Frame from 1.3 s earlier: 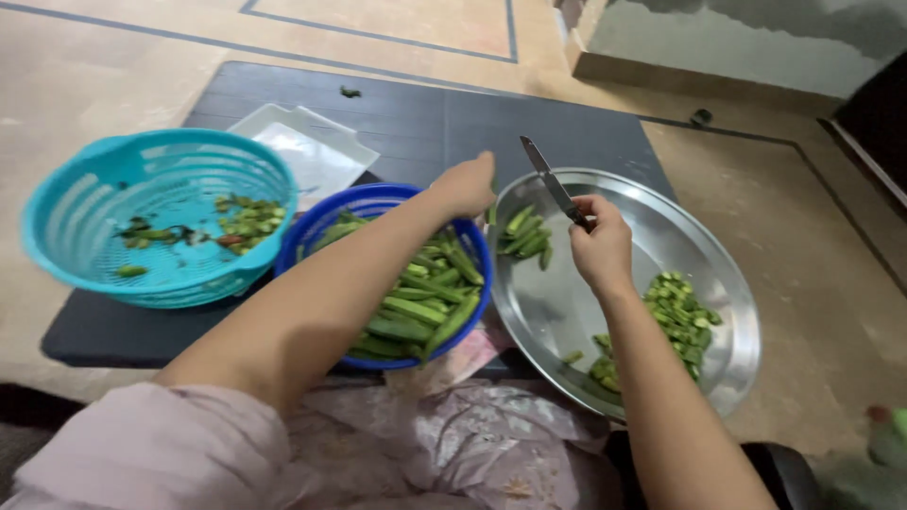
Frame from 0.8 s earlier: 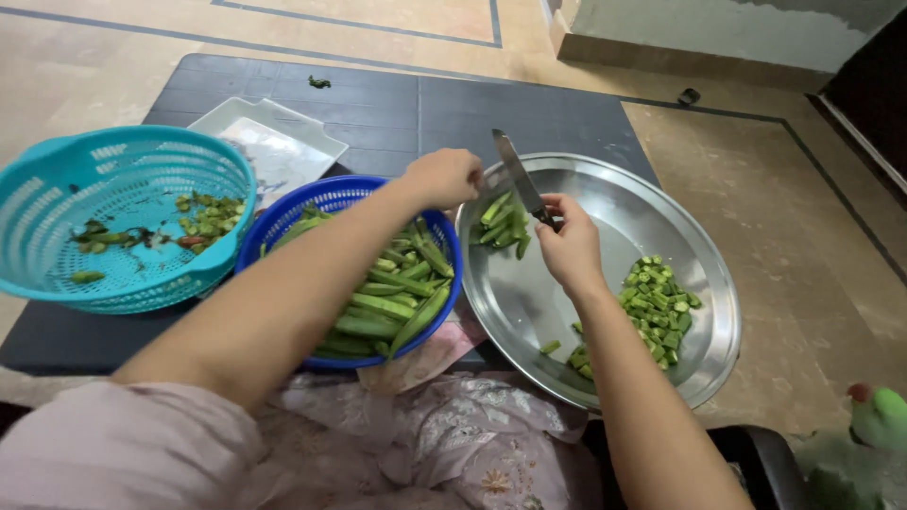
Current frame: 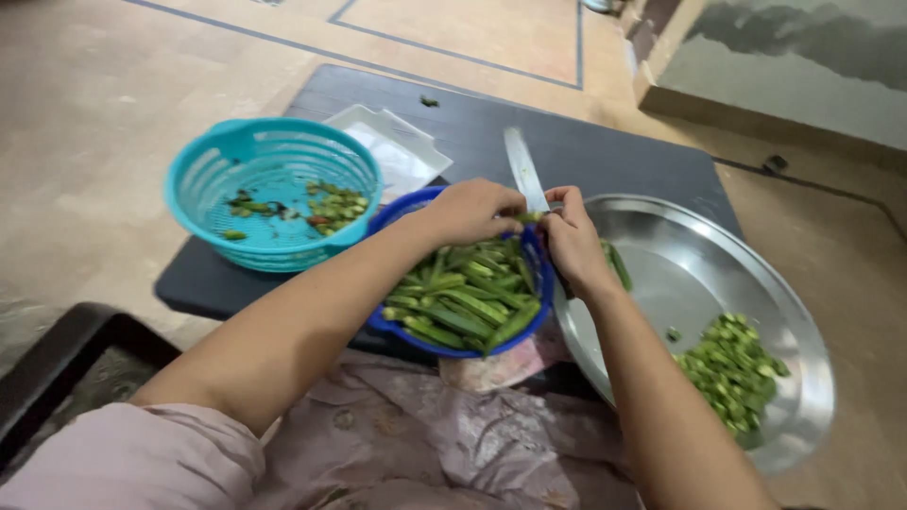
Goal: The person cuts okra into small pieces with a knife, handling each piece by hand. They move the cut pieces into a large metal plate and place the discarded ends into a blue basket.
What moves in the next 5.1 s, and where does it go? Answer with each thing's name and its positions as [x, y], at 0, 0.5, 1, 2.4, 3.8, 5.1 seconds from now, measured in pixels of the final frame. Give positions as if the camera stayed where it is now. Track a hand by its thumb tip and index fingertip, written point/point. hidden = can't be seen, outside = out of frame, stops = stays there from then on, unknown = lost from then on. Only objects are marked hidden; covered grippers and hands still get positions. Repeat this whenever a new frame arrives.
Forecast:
kitchen knife: [531, 184] [411, 131] [361, 126] [347, 125] [634, 229] [544, 241]
green okra pod: [522, 218] [391, 160] [346, 155] [345, 161] [553, 233] hidden
left hand: [517, 231]/[523, 213] [404, 174]/[407, 159] [363, 161]/[358, 147] [327, 157]/[334, 159] [561, 206]/[569, 201] [482, 274]/[486, 264]
right hand: [545, 216]/[544, 201] [406, 151]/[425, 184] [365, 144]/[383, 186] [352, 138]/[372, 185] [665, 265]/[651, 240] [574, 270]/[569, 246]

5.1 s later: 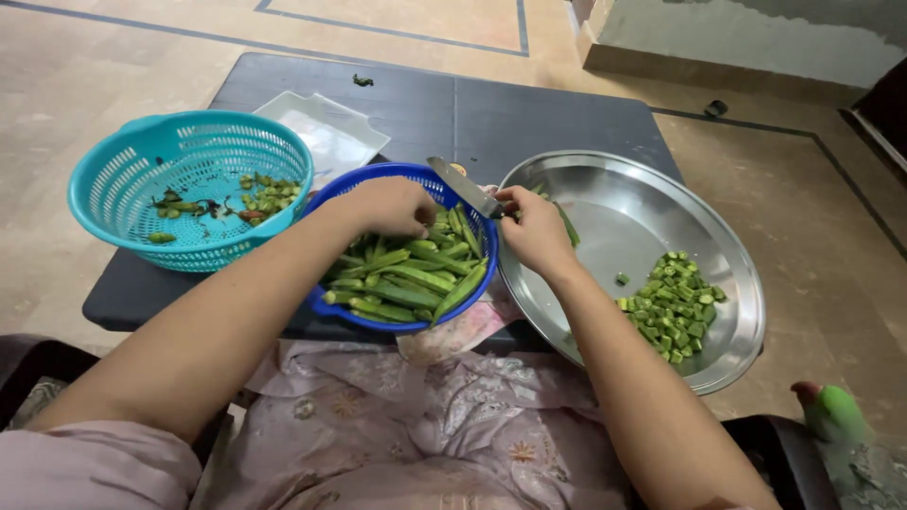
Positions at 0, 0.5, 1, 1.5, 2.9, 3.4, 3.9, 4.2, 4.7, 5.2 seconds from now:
kitchen knife: [475, 194] [442, 174] [311, 137] [255, 142] [357, 172] [532, 214] [627, 241] [627, 241] [630, 253] [623, 246]
green okra pod: hidden [423, 189] [309, 179] [243, 172] [224, 169] [497, 200] [619, 276] [612, 275] stops
left hand: [420, 236]/[423, 227] [409, 197]/[412, 186] [306, 188]/[307, 175] [234, 167]/[233, 148] [216, 158]/[219, 153] [485, 191]/[486, 197] [601, 270]/[607, 272] [599, 270]/[604, 273] [603, 270]/[611, 263] [609, 276]/[618, 272]
right hand: [506, 218]/[499, 196] [456, 197]/[451, 200] [326, 164]/[344, 196] [255, 175]/[300, 199] [407, 191]/[376, 177] [549, 254]/[545, 245] [621, 278]/[617, 297] [624, 275]/[620, 303] [636, 273]/[632, 317] [629, 271]/[626, 312]

